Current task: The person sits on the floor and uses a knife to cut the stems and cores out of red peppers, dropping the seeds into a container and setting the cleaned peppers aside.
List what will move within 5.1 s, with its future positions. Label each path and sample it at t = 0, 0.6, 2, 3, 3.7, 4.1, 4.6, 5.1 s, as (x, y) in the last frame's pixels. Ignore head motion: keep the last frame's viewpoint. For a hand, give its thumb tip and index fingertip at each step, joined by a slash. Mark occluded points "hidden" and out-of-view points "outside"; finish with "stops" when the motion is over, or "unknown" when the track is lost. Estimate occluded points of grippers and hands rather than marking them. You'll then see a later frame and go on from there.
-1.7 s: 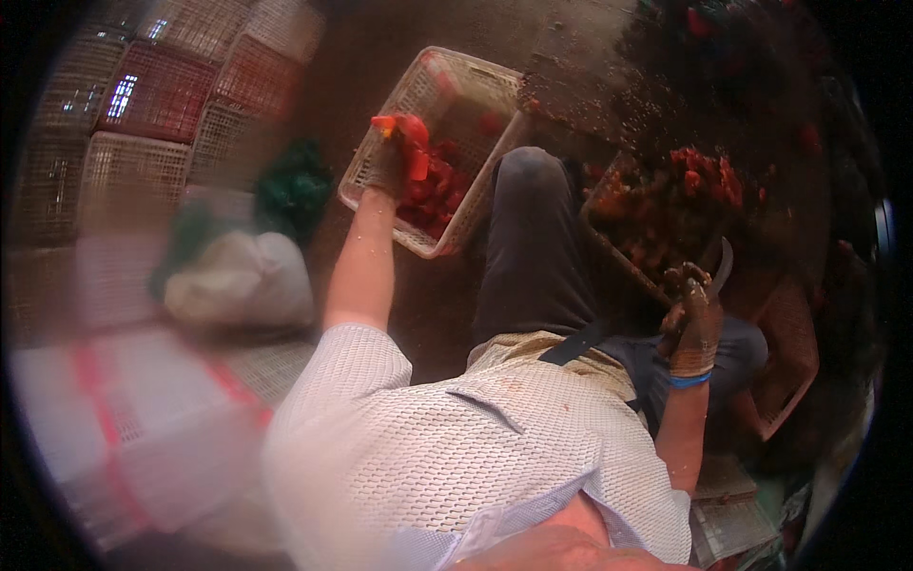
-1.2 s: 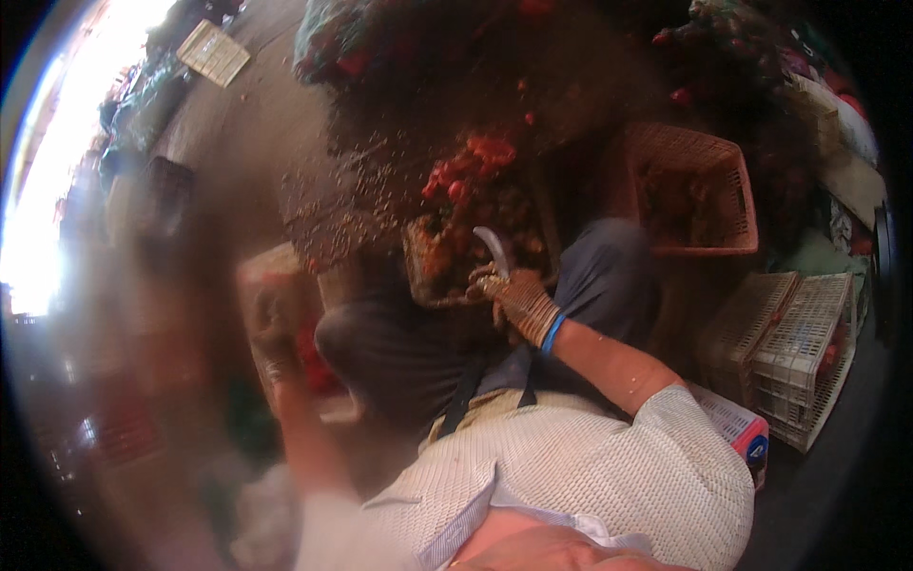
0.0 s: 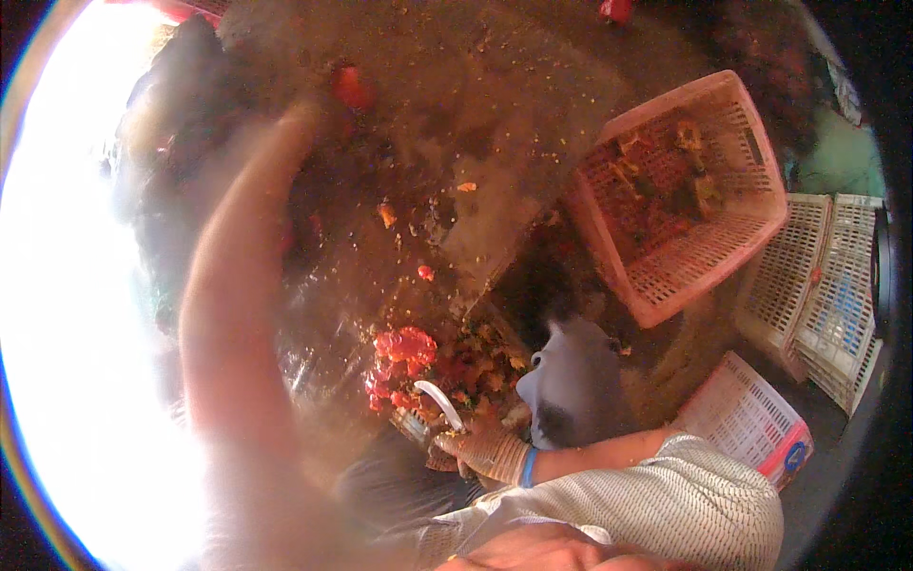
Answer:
curved knife: (447, 408) (474, 400) hidden hidden (548, 419) (449, 445) (445, 427) (442, 410)
orange-red bell pepper: (349, 89) (391, 426) (609, 348) (690, 368) (462, 455) (402, 480) (347, 480) (405, 450)
left hand: (360, 96)/(350, 59) (392, 431)/(380, 395) (646, 366)/(608, 331) (709, 400)/(700, 314) (508, 462)/(416, 433) (434, 484)/(366, 466) (343, 489)/(312, 460) (391, 458)/(387, 414)
right hand: (438, 434)/(434, 443) (472, 427)/(476, 421) (628, 355)/(627, 350) (610, 286)/(610, 283) (540, 451)/(530, 434) (458, 470)/(453, 462) (440, 462)/(431, 461) (442, 439)/(431, 412)

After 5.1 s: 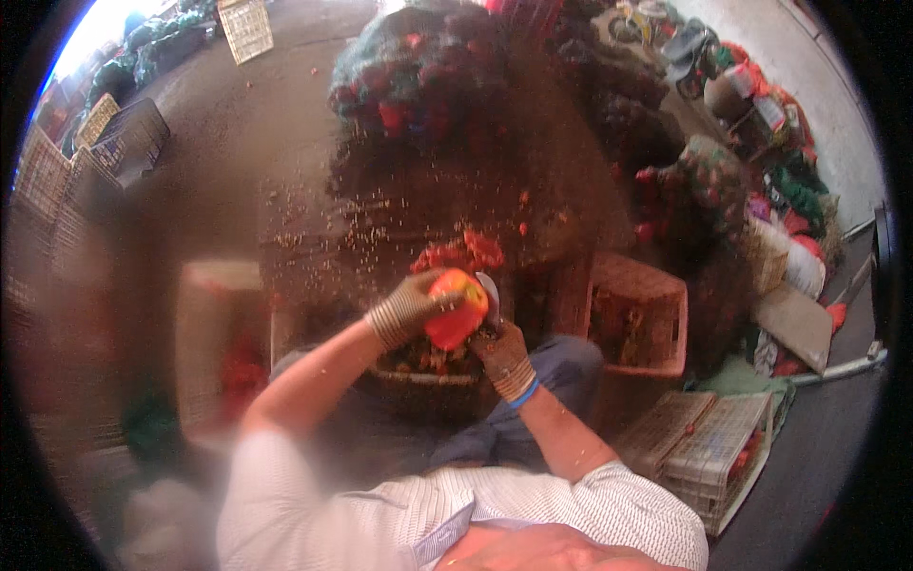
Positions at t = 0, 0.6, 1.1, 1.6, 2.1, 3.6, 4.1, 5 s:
curved knife: (492, 304) (482, 282) (499, 276) (516, 279) (512, 285) hidden (487, 259) (407, 301)
orange-red bell pepper: (455, 307) (456, 286) (465, 289) (477, 296) (476, 299) (488, 293) (456, 298) (177, 372)
left hand: (460, 295)/(461, 275) (456, 290)/(450, 258) (457, 275)/(455, 255) (450, 268)/(455, 260) (452, 319)/(457, 304) (469, 287)/(479, 280) (391, 229)/(385, 209) (210, 379)/(187, 358)
right hand: (465, 332)/(468, 309) (446, 311)/(457, 273) (464, 307)/(469, 289) (485, 307)/(484, 296) (477, 313)/(479, 302) (516, 301)/(500, 278) (474, 313)/(465, 293) (396, 338)/(383, 327)

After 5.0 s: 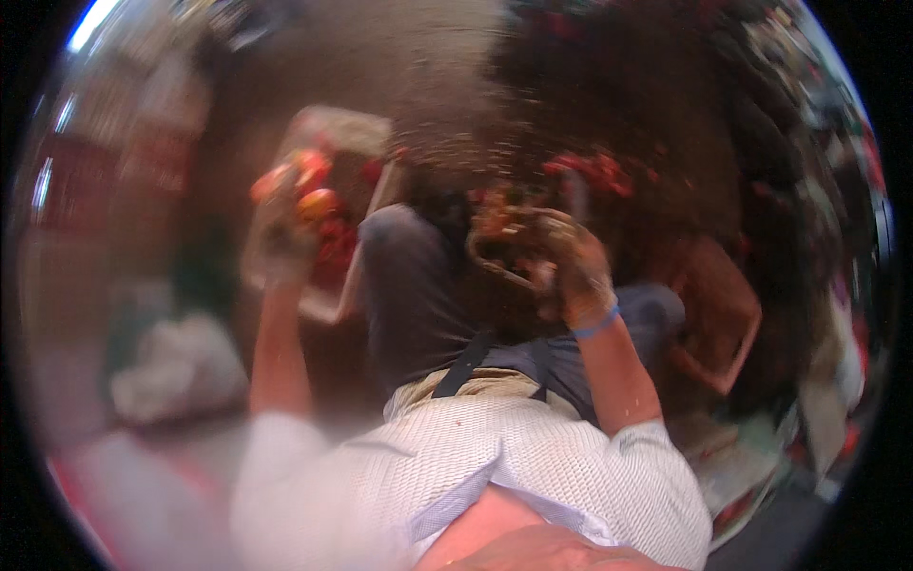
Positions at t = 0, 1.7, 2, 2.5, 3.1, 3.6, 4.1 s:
curved knife: (576, 200) (643, 187) (627, 118) (587, 81) (624, 204) (650, 240) (661, 243)
blue tie string: hidden (593, 89) (586, 86) (588, 92) (579, 228) (563, 292) hidden
green mesh sack of peppers: hidden (620, 12) (586, 3) (588, 9) (607, 57) stops
left hand: (333, 206)/(318, 176) (561, 76)/(571, 84) (564, 81)/(573, 92) (576, 90)/(591, 96) (586, 235)/(587, 245) (572, 312)/(563, 323) (560, 231)/(563, 212)
right hand: (556, 228)/(540, 216) (624, 211)/(623, 207) (621, 144)/(621, 140) (603, 95)/(608, 100) (625, 215)/(628, 220) (627, 254)/(623, 257) (635, 252)/(630, 252)

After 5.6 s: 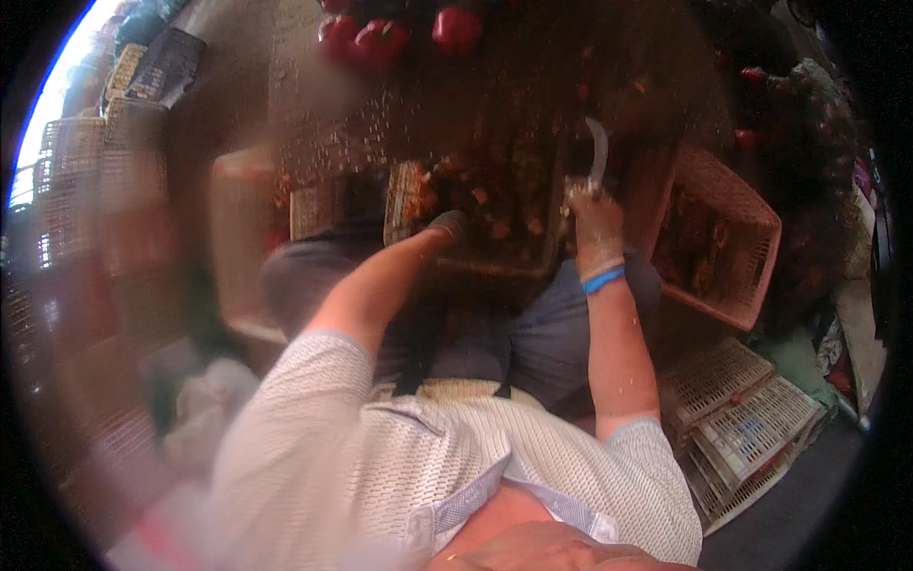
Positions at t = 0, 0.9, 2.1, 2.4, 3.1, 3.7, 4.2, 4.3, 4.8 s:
curved knife: (599, 157) (571, 161) (473, 198) (439, 187) (533, 102) (561, 109) (576, 107) (574, 116) (570, 101)
red bell pepper with green stem: (337, 39) (355, 44) (416, 167) (350, 75) (470, 114) (490, 146) (505, 136) (499, 143) (483, 136)
left hand: (485, 225)/(483, 224) (373, 30)/(361, 28) (450, 182)/(400, 139) (325, 58)/(333, 56) (483, 140)/(453, 80) (465, 133)/(477, 119) (478, 124)/(496, 116) (466, 129)/(494, 123) (432, 98)/(458, 100)
right hand: (571, 189)/(570, 188) (544, 196)/(544, 191) (446, 225)/(451, 212) (433, 220)/(439, 213) (485, 159)/(502, 114) (513, 168)/(523, 122) (522, 155)/(541, 124) (522, 163)/(535, 133) (530, 146)/(522, 132)

